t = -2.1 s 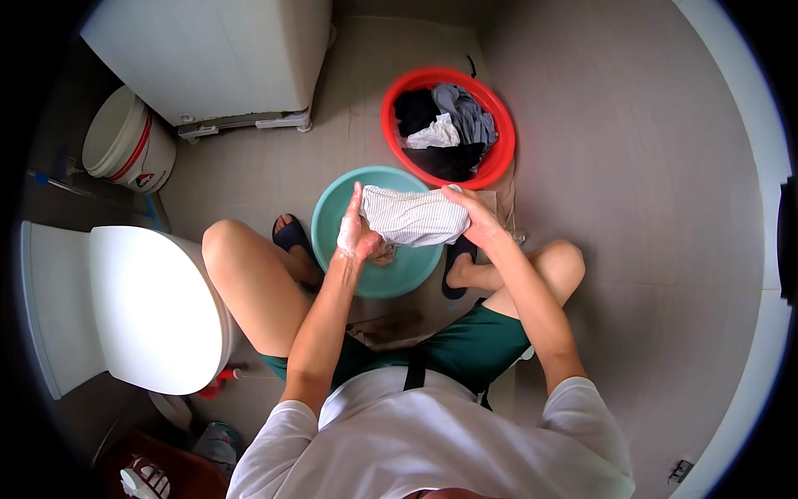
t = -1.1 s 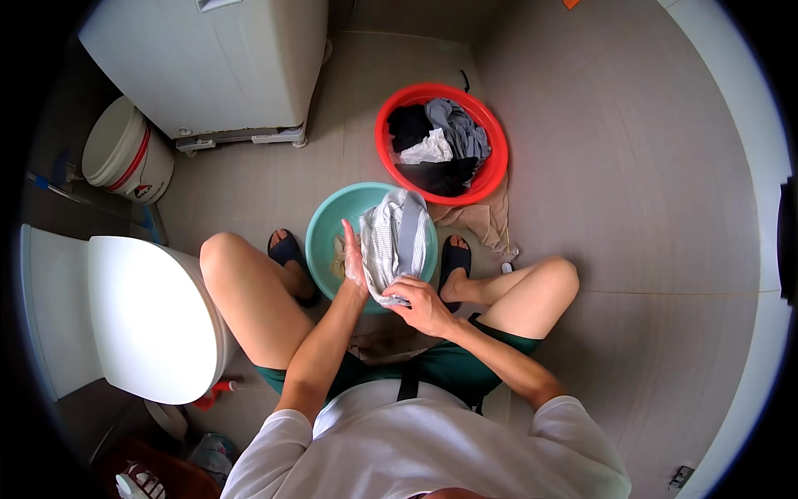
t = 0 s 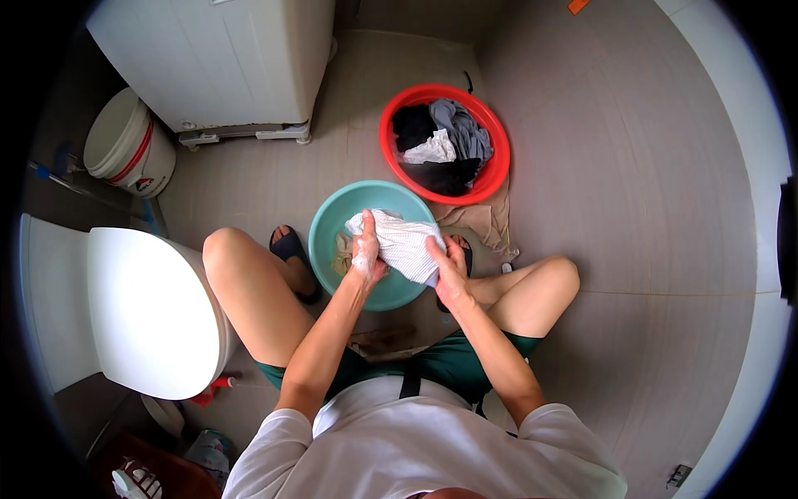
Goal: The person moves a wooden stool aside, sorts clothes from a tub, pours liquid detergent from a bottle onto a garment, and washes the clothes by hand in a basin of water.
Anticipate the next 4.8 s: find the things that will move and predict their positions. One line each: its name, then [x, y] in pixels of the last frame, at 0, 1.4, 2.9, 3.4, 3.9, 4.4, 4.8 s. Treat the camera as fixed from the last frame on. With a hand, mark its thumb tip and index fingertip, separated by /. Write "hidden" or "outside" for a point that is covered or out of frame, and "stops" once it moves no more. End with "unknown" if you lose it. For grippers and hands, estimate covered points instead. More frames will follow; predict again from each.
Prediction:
white striped garment: [401, 245] [366, 248] [371, 234] [370, 242] [396, 254] [370, 244] [396, 233]
left hand: [368, 209]/[391, 216] [369, 225]/[384, 230] [341, 213]/[365, 203] [366, 223]/[381, 234] [377, 225]/[393, 228] [370, 222]/[379, 234] [372, 219]/[388, 214]
right hand: [429, 239]/[424, 228] [372, 222]/[383, 232] [370, 266]/[379, 251] [365, 240]/[376, 246] [379, 221]/[388, 226] [368, 241]/[378, 245] [406, 202]/[406, 209]

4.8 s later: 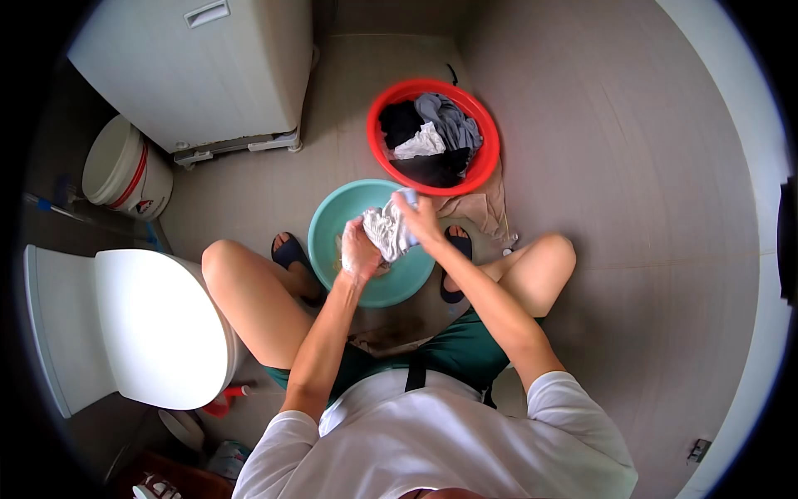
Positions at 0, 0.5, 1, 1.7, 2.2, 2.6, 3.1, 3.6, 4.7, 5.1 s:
white striped garment: [388, 227] [413, 214] [401, 235] [388, 235] [367, 239] [369, 242] [393, 247] [378, 259] [395, 263] [395, 263]
beige garment: [339, 253] [339, 253] [339, 253] [339, 253] [339, 253] [339, 253] [339, 253] [339, 253] [361, 240] [370, 240]
left hand: [363, 216]/[378, 210] [354, 212]/[368, 205] [374, 214]/[386, 209] [365, 206]/[378, 208] [365, 231]/[380, 233] [370, 224]/[381, 229] [384, 228]/[392, 229] [381, 256]/[393, 252] [351, 270]/[358, 272] [341, 235]/[357, 229]
right hand: [394, 197]/[396, 203] [442, 185]/[416, 182] [407, 242]/[413, 226] [397, 234]/[399, 235] [364, 229]/[377, 238] [372, 217]/[381, 224] [384, 215]/[393, 221] [373, 251]/[382, 256] [378, 249]/[374, 242] [390, 245]/[387, 244]

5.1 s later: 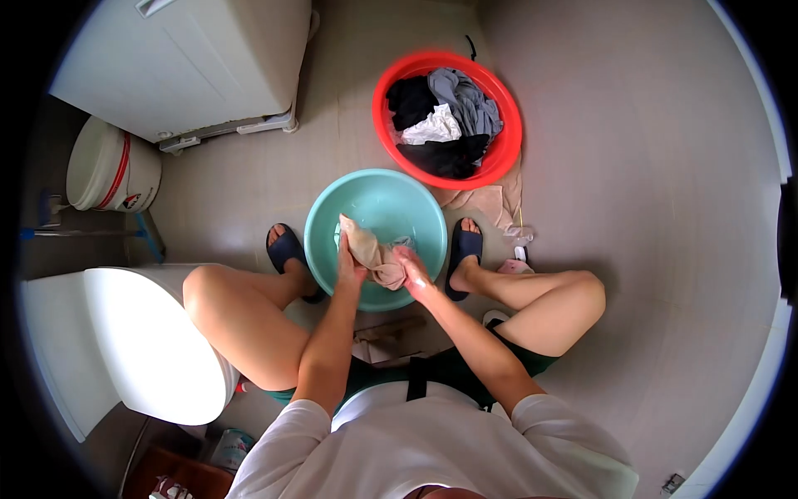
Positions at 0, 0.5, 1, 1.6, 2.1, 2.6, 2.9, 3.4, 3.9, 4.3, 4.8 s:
beige garment: [373, 253] [379, 241] [383, 253] [380, 257] [363, 260] [386, 267] [384, 268] [364, 267] [364, 270] [378, 278] [374, 274]
left hand: [340, 234]/[359, 227] [346, 230]/[364, 220] [352, 238]/[358, 232] [363, 240]/[380, 242] [363, 239]/[378, 240] [368, 239]/[385, 237] [366, 242]/[385, 236] [364, 245]/[381, 242] [365, 242]/[381, 241] [363, 248]/[380, 248] [361, 244]/[374, 242]
right hand: [395, 250]/[392, 245] [406, 231]/[401, 224] [403, 247]/[400, 241] [369, 241]/[377, 253] [361, 247]/[370, 255] [374, 231]/[381, 240] [369, 239]/[376, 243] [363, 251]/[369, 257] [358, 255]/[367, 259] [368, 243]/[376, 247] [360, 248]/[367, 254]

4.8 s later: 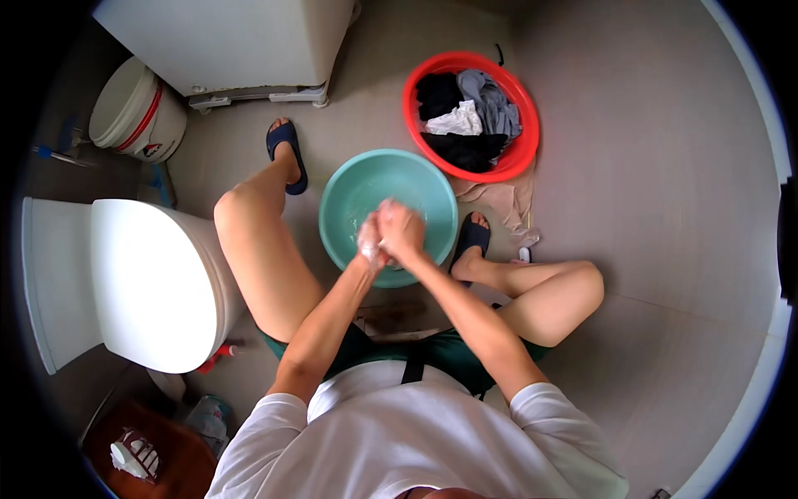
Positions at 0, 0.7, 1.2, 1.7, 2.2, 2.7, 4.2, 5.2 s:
beige garment: [385, 243] [391, 246] [386, 230] [381, 242] [397, 245] [381, 235] [402, 244] [412, 227]
left hand: [378, 210]/[391, 211] [378, 215]/[395, 213] [378, 214]/[395, 208] [374, 208]/[389, 209] [379, 212]/[392, 212] [375, 212]/[389, 212] [382, 217]/[388, 233] [406, 221]/[408, 219]
right hand: [377, 212]/[383, 220] [379, 210]/[386, 223] [368, 224]/[379, 231] [379, 212]/[384, 224] [392, 198]/[397, 212] [380, 215]/[387, 226] [398, 197]/[401, 205] [409, 185]/[410, 192]

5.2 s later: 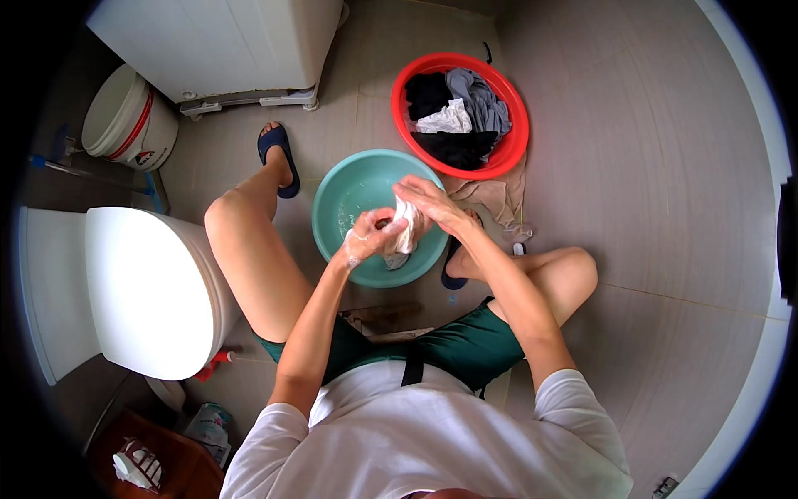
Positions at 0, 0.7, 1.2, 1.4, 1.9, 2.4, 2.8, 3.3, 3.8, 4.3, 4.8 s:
beige garment: [405, 225] [383, 231] [378, 222] [385, 229] [387, 219] [385, 232] [384, 225] [376, 221] [362, 233] [395, 216] [380, 223]
left hand: [399, 219]/[401, 217] [353, 215]/[356, 215] [346, 214]/[364, 201] [351, 206]/[373, 199] [377, 217]/[371, 199] [361, 211]/[359, 214] [354, 202]/[375, 200] [356, 205]/[376, 205] [363, 209]/[375, 208] [371, 196]/[384, 199] [373, 212]/[383, 210]
right hand: [400, 183]/[402, 189] [407, 215]/[411, 221] [404, 250]/[417, 221] [407, 245]/[402, 230] [415, 217]/[413, 207] [409, 233]/[429, 226] [407, 214]/[394, 208] [371, 208]/[378, 215] [371, 208]/[381, 216] [417, 192]/[390, 200] [368, 222]/[373, 220]

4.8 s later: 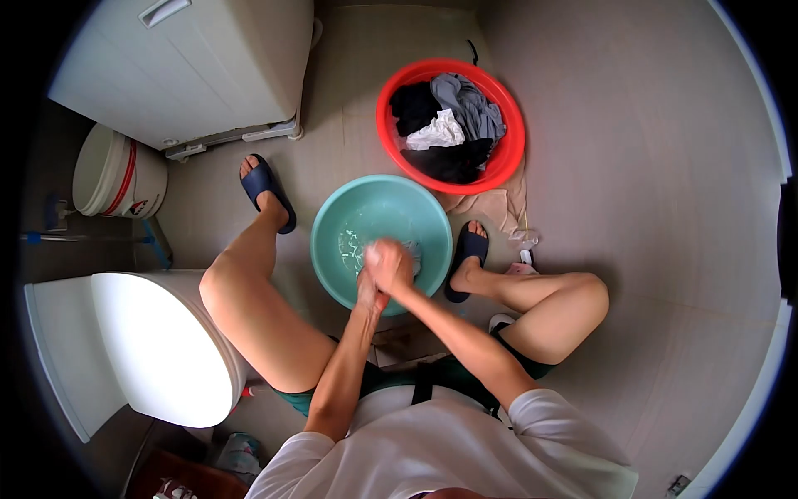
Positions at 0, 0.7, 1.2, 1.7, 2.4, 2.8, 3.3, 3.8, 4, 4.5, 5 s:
beige garment: [377, 262] [362, 265] [387, 257] [364, 259] [373, 252] [370, 254] [366, 268] [381, 264] [365, 271] [388, 259] [392, 275]
left hand: [368, 248]/[379, 245] [359, 250]/[373, 245] [360, 243]/[379, 237] [332, 234]/[353, 230] [360, 245]/[377, 242] [362, 251]/[374, 247] [362, 253]/[371, 254] [366, 255]/[380, 248] [358, 249]/[367, 253] [366, 238]/[381, 246] [359, 241]/[399, 237]
right hand: [364, 265]/[369, 262] [360, 267]/[363, 266] [391, 219]/[393, 221] [365, 295]/[372, 263] [366, 238]/[376, 241] [362, 249]/[371, 248] [366, 264]/[371, 261] [372, 236]/[378, 241] [363, 270]/[371, 265] [417, 234]/[386, 245] [401, 273]/[377, 271]

